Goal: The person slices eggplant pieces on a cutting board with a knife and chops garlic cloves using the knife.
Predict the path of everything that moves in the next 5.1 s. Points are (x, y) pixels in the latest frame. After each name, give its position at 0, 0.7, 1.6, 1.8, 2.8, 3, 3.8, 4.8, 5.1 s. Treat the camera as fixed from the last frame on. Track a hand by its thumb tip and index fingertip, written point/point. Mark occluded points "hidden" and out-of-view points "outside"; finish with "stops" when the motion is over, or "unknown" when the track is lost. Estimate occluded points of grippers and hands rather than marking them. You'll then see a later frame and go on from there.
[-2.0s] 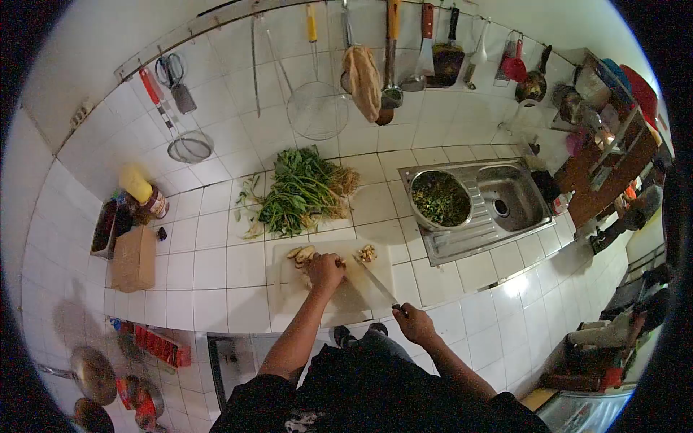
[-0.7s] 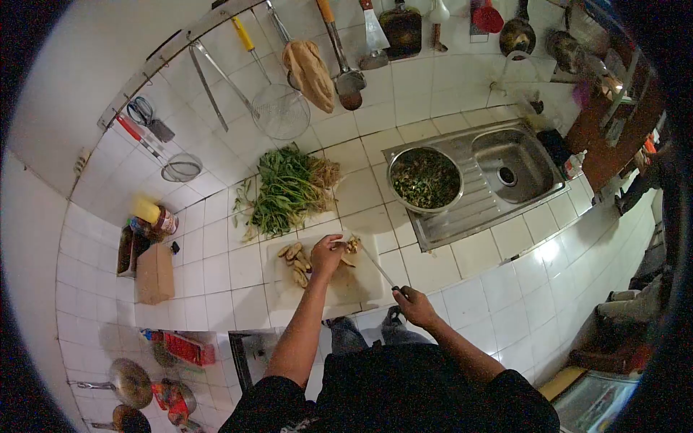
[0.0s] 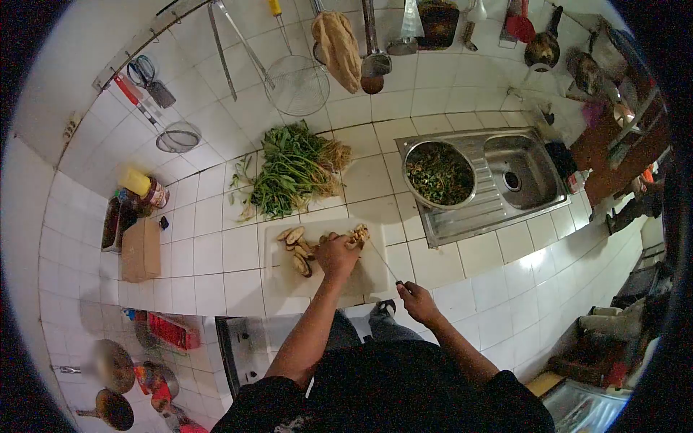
kitchen knife with black handle: (388, 266) (388, 275) (388, 268) (386, 268) (400, 267) (391, 267) (372, 279) (370, 272) (372, 270)
left hand: (356, 244)/(348, 240) (355, 255)/(353, 252) (355, 255)/(353, 252) (358, 256)/(354, 254) (347, 239)/(342, 231) (345, 247)/(339, 240) (346, 253)/(342, 252) (344, 253)/(340, 252) (338, 247)/(332, 241)
right hand: (399, 286)/(401, 294) (403, 294)/(410, 298) (402, 280)/(409, 283) (405, 282)/(412, 285) (417, 287)/(423, 289) (409, 284)/(415, 286) (386, 293)/(390, 303) (383, 291)/(388, 299) (390, 288)/(391, 303)

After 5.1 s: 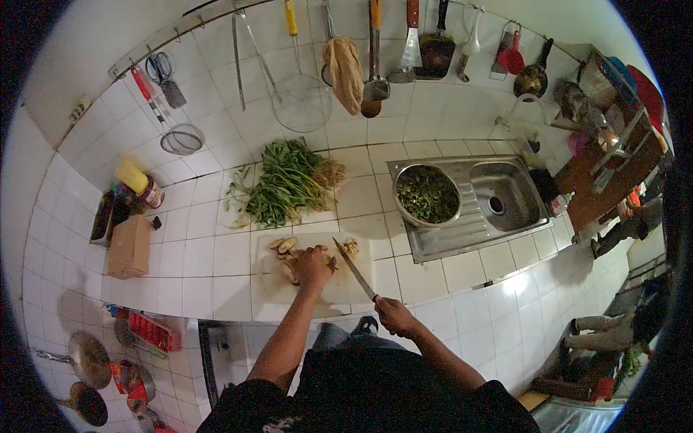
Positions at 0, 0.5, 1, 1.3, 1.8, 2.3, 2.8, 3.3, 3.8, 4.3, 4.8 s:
kitchen knife with black handle: (361, 278) (362, 276) (369, 277) (360, 285) (356, 288) stops
left hand: (329, 257)/(323, 251) (332, 251)/(337, 253) (318, 262)/(316, 258) (334, 268)/(332, 264) (332, 269)/(330, 264) (331, 268)/(330, 264) (332, 273)/(329, 265) (331, 273)/(329, 265) (329, 275)/(328, 267) (326, 273)/(326, 265) (324, 269)/(323, 265)
right hand: (377, 296)/(378, 311) (380, 290)/(380, 309) (382, 295)/(381, 312) (371, 302)/(375, 315) (365, 302)/(372, 311) (364, 303)/(373, 310) (364, 306)/(372, 313) (362, 309)/(370, 313) (364, 308)/(372, 315) (364, 304)/(374, 312) (364, 309)/(371, 316)

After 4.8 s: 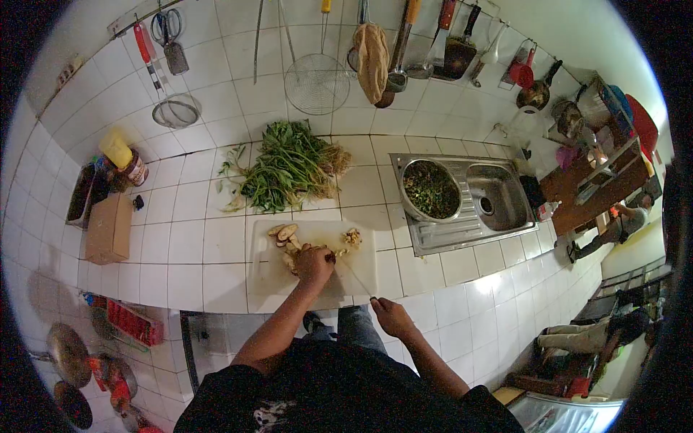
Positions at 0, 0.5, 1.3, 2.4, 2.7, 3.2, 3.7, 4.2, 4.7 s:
kitchen knife with black handle: (360, 281) (362, 277) (360, 276) (378, 277) (371, 280) (368, 273) (358, 278) stops
bunch of eggplant strips: (334, 254) (334, 251) (336, 250) (346, 243) hidden hidden hidden hidden hidden
left hand: (329, 259)/(328, 255) (332, 256)/(332, 251) (336, 255)/(334, 251) (358, 246)/(339, 229) (342, 233)/(335, 230) (324, 252)/(318, 247) (328, 256)/(326, 251) stops
right hand: (373, 302)/(377, 308) (373, 294)/(380, 303) (374, 290)/(378, 302) (387, 302)/(394, 304) (387, 307)/(394, 311) (384, 294)/(392, 298) (373, 297)/(380, 303) stops

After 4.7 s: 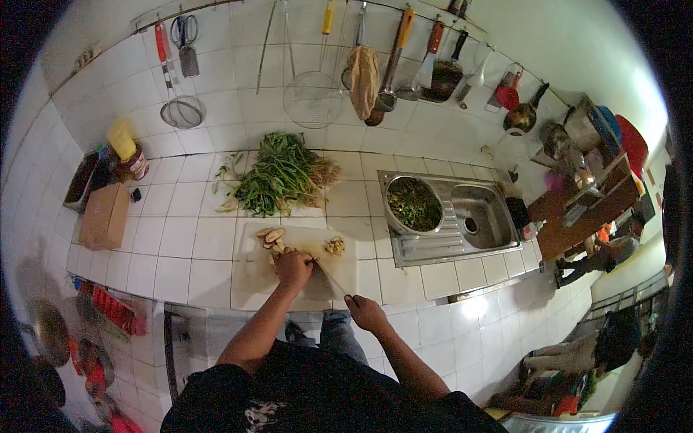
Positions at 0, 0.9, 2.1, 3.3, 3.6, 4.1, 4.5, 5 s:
left hand: (310, 263)/(309, 259) (311, 262)/(311, 257) (308, 267)/(308, 260) (309, 265)/(307, 259) (309, 266)/(308, 261) (310, 281)/(309, 272) stops

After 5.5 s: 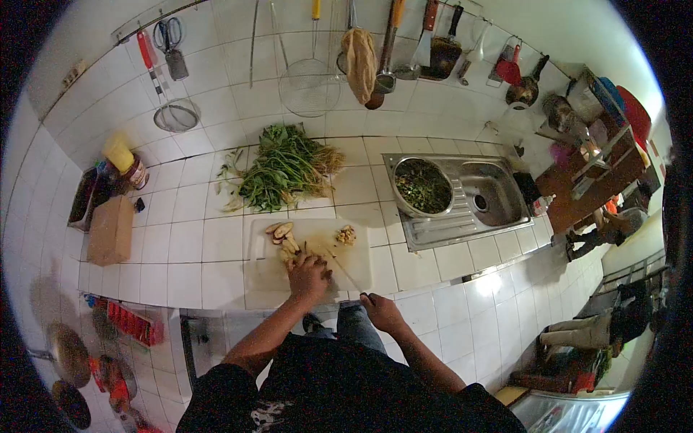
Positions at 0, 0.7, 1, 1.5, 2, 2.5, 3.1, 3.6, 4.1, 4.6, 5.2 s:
kitchen knife with black handle: (349, 277) (361, 265) (367, 270) (363, 275) (373, 276) (368, 270) (375, 268) (343, 275) (340, 274) (336, 271) (342, 273)
pale eggplant piece: (324, 260) (335, 248) (338, 239) hidden hidden hidden hidden hidden hidden hidden hidden
left hand: (326, 275)/(324, 268) (351, 253)/(320, 229) (347, 240)/(324, 213) (330, 242)/(322, 232) (329, 231)/(321, 232) (321, 251)/(318, 248) (306, 255)/(300, 252) (322, 252)/(316, 252) (319, 253)/(313, 254) stops
right hand: (363, 296)/(369, 305) (372, 291)/(381, 292) (376, 297)/(381, 297) (376, 302)/(382, 301) (384, 308)/(391, 311) (373, 291)/(375, 301) (379, 286)/(375, 299) (357, 298)/(357, 311) (356, 296)/(355, 307) (345, 289)/(344, 290) (352, 289)/(356, 296)

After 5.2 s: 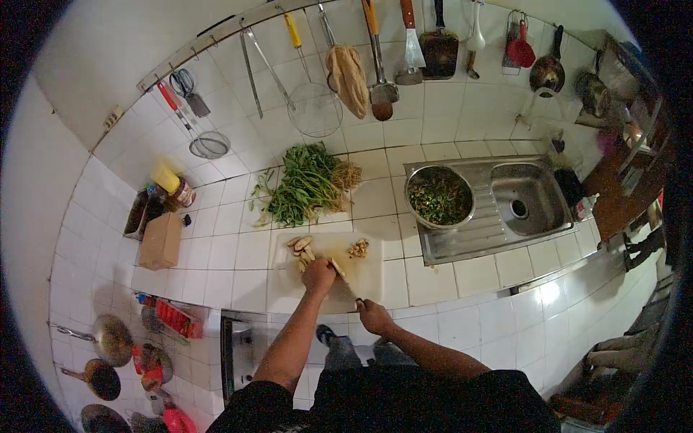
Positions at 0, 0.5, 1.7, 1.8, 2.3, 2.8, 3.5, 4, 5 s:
kitchen knife with black handle: (348, 285) (353, 281) (369, 283) (367, 283) (368, 284) (366, 282) (366, 285) (361, 278) (365, 284)
left hand: (331, 268)/(327, 264) (333, 269)/(327, 265) (342, 272)/(336, 269) stops
right hand: (355, 301)/(363, 308) (368, 300)/(368, 310) (385, 299)/(384, 314) (384, 298)/(384, 314) (383, 301)/(392, 308) (378, 298)/(387, 301) (379, 299)/(388, 305) (375, 296)/(385, 299) (377, 302)/(386, 305)

